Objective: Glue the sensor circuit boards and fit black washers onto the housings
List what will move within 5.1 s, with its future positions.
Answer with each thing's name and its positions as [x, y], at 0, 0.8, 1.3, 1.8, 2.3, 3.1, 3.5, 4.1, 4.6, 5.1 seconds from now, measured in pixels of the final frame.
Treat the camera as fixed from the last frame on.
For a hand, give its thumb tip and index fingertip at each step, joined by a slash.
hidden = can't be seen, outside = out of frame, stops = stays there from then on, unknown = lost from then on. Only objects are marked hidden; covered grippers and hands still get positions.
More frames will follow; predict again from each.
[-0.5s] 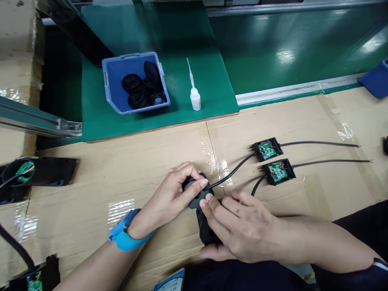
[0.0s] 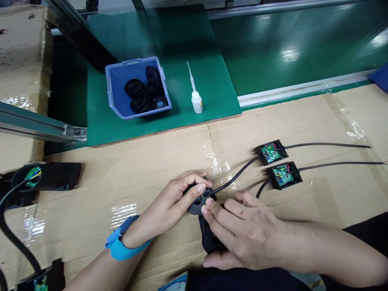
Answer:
left hand: [205, 185]/[211, 190] [208, 183]/[209, 186] [190, 192]/[199, 181] [195, 209]/[211, 204] [203, 213]/[218, 203] [211, 267]/[219, 229] [218, 243]/[234, 236] [218, 242]/[222, 240] [219, 249]/[212, 253] [204, 228]/[194, 214]
right hand: [202, 266]/[204, 209] [202, 261]/[204, 211] [203, 264]/[204, 210] [240, 203]/[235, 204] [241, 202]/[242, 204] [235, 201]/[237, 197] [236, 199]/[236, 195] [237, 212]/[242, 207] [233, 208]/[237, 203] [235, 200]/[238, 200]

